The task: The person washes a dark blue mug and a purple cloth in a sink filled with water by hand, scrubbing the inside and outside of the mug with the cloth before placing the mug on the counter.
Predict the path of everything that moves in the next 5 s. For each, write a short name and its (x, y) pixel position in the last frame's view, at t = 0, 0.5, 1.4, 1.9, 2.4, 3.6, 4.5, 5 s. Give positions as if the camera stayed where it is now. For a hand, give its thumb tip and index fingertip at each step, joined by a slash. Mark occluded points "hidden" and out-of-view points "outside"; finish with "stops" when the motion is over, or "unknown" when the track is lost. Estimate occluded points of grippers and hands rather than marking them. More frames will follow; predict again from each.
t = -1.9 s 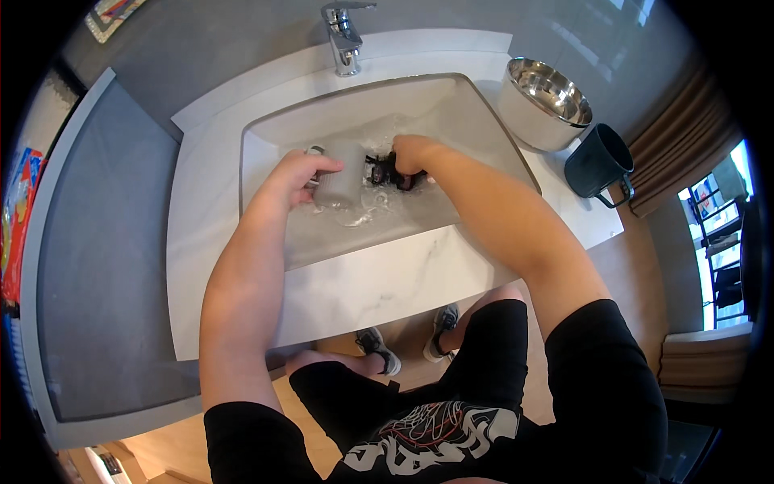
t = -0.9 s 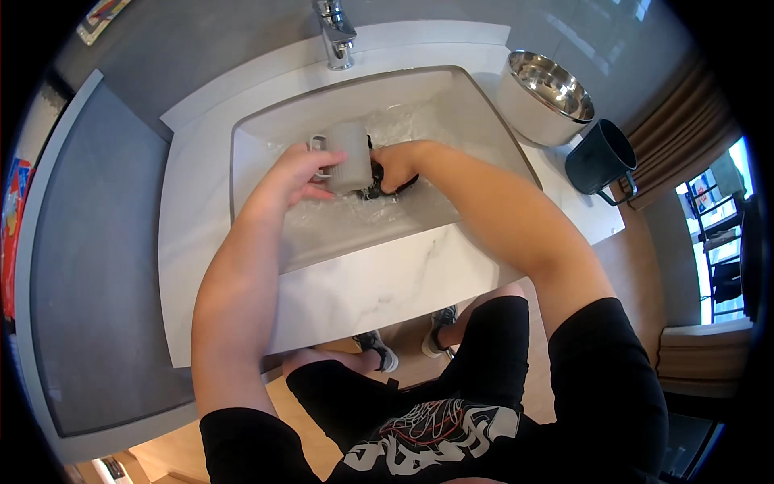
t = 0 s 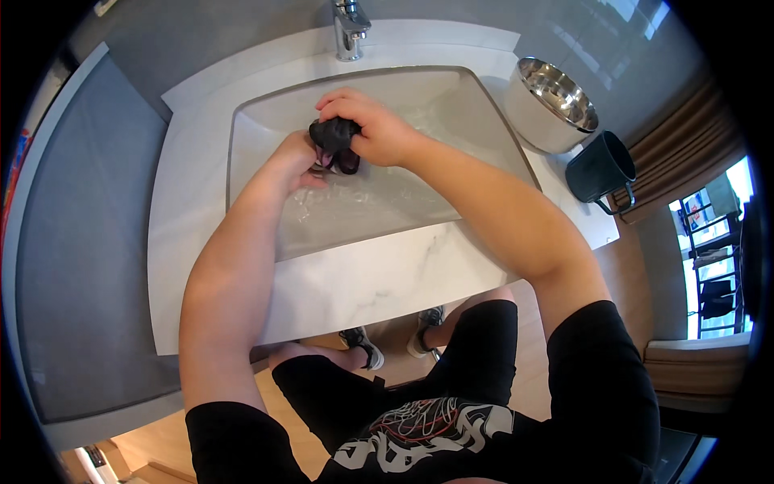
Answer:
light gray mug: (329, 155) (351, 153) (346, 152) (342, 149) (334, 149) (349, 161) (334, 175) (336, 171)
purple and black cloth: (336, 143) (360, 117) (376, 162) (373, 141) (366, 135) (381, 158) (346, 145) (343, 135)
left hand: (327, 136)/(333, 145) (325, 124)/(331, 140) (339, 138)/(334, 150) (342, 151)/(323, 128) (328, 173)/(311, 138) (333, 141)/(330, 134) (340, 150)/(346, 144) (338, 151)/(347, 135)
right hand: (351, 138)/(323, 121) (377, 126)/(372, 101) (386, 181)/(368, 150) (371, 141)/(370, 137) (378, 138)/(371, 124) (391, 157)/(380, 131) (346, 153)/(345, 143) (343, 143)/(346, 133)

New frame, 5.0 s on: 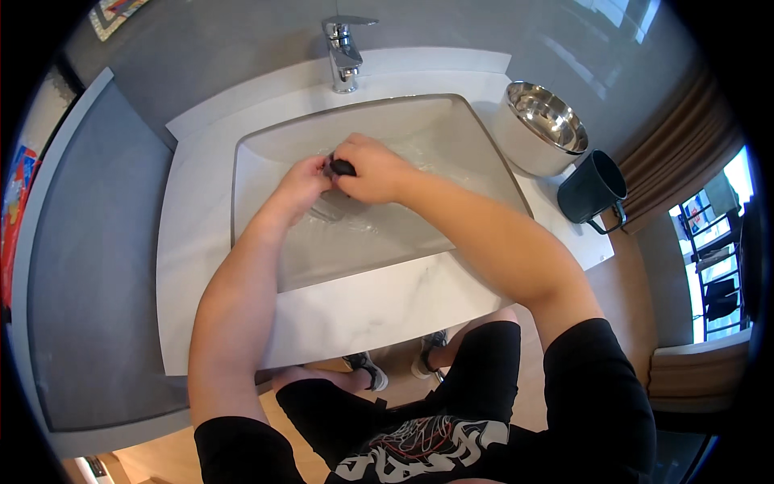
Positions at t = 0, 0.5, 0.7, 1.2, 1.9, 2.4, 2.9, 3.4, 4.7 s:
light gray mug: (335, 202) (358, 182) (345, 179) (346, 180) (347, 183) (353, 191) (336, 174) (338, 182) (334, 198)
purple and black cloth: (341, 168) (376, 166) (360, 166) (398, 178) (344, 164) (386, 186) (385, 189) (348, 172) (367, 192)
left hand: (336, 182)/(345, 167) (346, 194)/(346, 183) (346, 195)/(344, 184) (331, 201)/(336, 188) (343, 197)/(336, 166) (351, 186)/(342, 170) (333, 173)/(327, 172) (336, 184)/(338, 180) (335, 179)/(328, 169)
right hand: (341, 176)/(344, 166) (363, 145)/(366, 154) (353, 161)/(360, 158) (389, 175)/(394, 163) (349, 174)/(338, 161) (384, 173)/(384, 154) (377, 180)/(381, 173) (354, 165)/(335, 149) (353, 169)/(356, 167)

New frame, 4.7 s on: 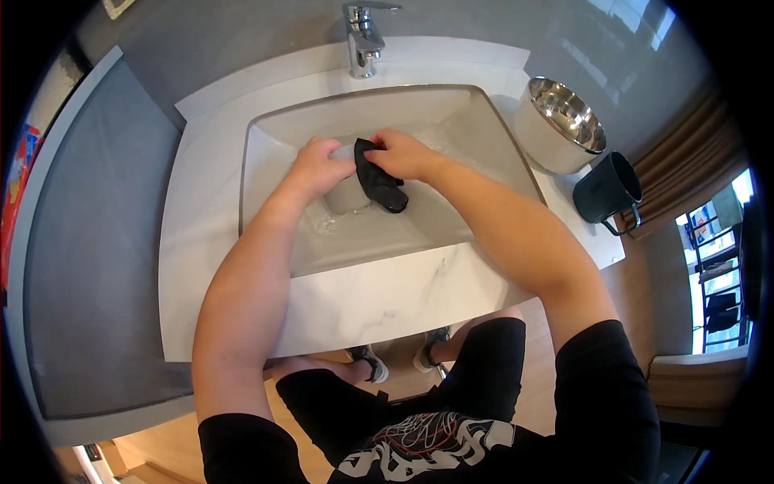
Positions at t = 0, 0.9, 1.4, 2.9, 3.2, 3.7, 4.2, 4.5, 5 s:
light gray mug: (345, 184) (320, 149) (313, 132) (332, 158) (346, 144) (346, 141) (334, 140) stops
purple and black cloth: (379, 179) (360, 146) (358, 146) (388, 154) (368, 114) (373, 130) (384, 135) (396, 127) (407, 115)
left hand: (346, 164)/(339, 154) (339, 127)/(317, 112) (307, 101)/(321, 101) (340, 175)/(318, 133) (354, 171)/(339, 117) (352, 168)/(344, 113) (342, 164)/(318, 117) stops
right hand: (365, 155)/(368, 154) (365, 111)/(368, 103) (353, 142)/(354, 99) (377, 118)/(387, 119) (375, 99)/(370, 93) (365, 136)/(365, 129) (378, 117)/(377, 119) (397, 104)/(387, 115) (390, 106)/(396, 106)

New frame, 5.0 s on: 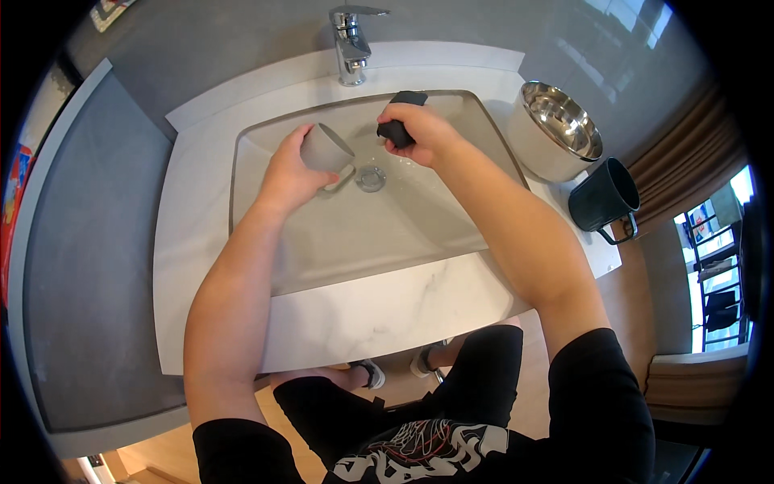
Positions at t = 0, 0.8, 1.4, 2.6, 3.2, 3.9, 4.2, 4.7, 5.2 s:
light gray mug: (325, 149) (340, 160) (345, 165) (343, 182) (346, 169) (352, 180) (353, 172) (356, 172) (335, 153)
purple and black cloth: (398, 123) (396, 130) (400, 128) (383, 176) (371, 135) (375, 157) (375, 148) (379, 167) (374, 145)
left hand: (336, 178)/(314, 130) (345, 189)/(332, 139) (347, 197)/(342, 143) (340, 218)/(322, 174) (347, 205)/(332, 160) (339, 203)/(352, 154) (342, 195)/(352, 147) (339, 198)/(350, 148) (321, 179)/(322, 130)
right hand: (381, 116)/(387, 114) (367, 117)/(383, 123) (380, 124)/(387, 123) (388, 165)/(394, 166) (378, 124)/(368, 128) (379, 196)/(371, 197) (375, 183)/(364, 185) (375, 182)/(369, 186) (368, 150)/(368, 139)

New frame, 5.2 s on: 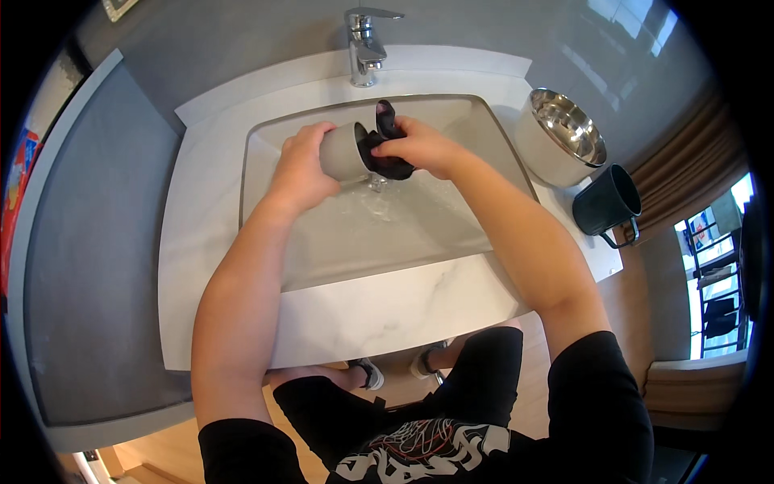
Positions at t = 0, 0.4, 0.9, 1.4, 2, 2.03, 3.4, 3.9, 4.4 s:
light gray mug: (345, 152) (341, 164) (329, 192) (328, 173) (334, 168) (335, 167) (325, 161) stops
purple and black cloth: (383, 146) (390, 166) (386, 199) (369, 180) (358, 162) (359, 161) (373, 186) (349, 155) (380, 186)
left hand: (331, 178)/(332, 129) (341, 192)/(323, 147) (347, 171)/(309, 166) (323, 142)/(329, 167) (330, 139)/(330, 164) (329, 139)/(332, 163) (311, 130)/(304, 163) (320, 134)/(312, 159) (320, 132)/(325, 156)
right hand: (378, 151)/(377, 140) (404, 198)/(394, 162) (407, 218)/(385, 200) (357, 167)/(359, 175) (360, 148)/(374, 143) (359, 150)/(372, 144) (372, 175)/(375, 156) (355, 140)/(371, 120) (394, 198)/(401, 178)

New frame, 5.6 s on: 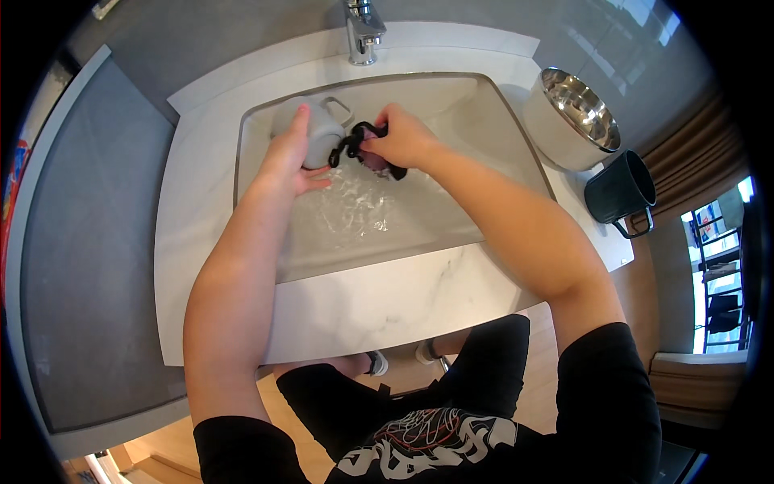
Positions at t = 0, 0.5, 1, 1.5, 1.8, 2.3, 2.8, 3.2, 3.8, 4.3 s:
light gray mug: (310, 131) (315, 135) (327, 136) (336, 129) (336, 134) (355, 132) (356, 131) (338, 128) (326, 150) (330, 159)
purple and black cloth: (373, 150) (376, 204) (354, 131) (369, 111) (372, 116) (391, 143) (389, 144) (381, 134) (397, 150) (419, 175)
left hand: (306, 105)/(310, 134) (326, 118)/(315, 134) (352, 159)/(320, 127) (340, 164)/(323, 110) (341, 167)/(325, 115) (351, 166)/(352, 107) (353, 165)/(355, 104) (315, 94)/(330, 112) (309, 112)/(300, 134) (320, 123)/(307, 140)
right hand: (362, 144)/(382, 125) (369, 205)/(367, 195) (349, 120)/(355, 109) (366, 98)/(370, 86) (377, 89)/(372, 85) (369, 132)/(385, 127) (364, 132)/(366, 133) (363, 131)/(371, 118) (400, 140)/(404, 139) (422, 151)/(408, 146)

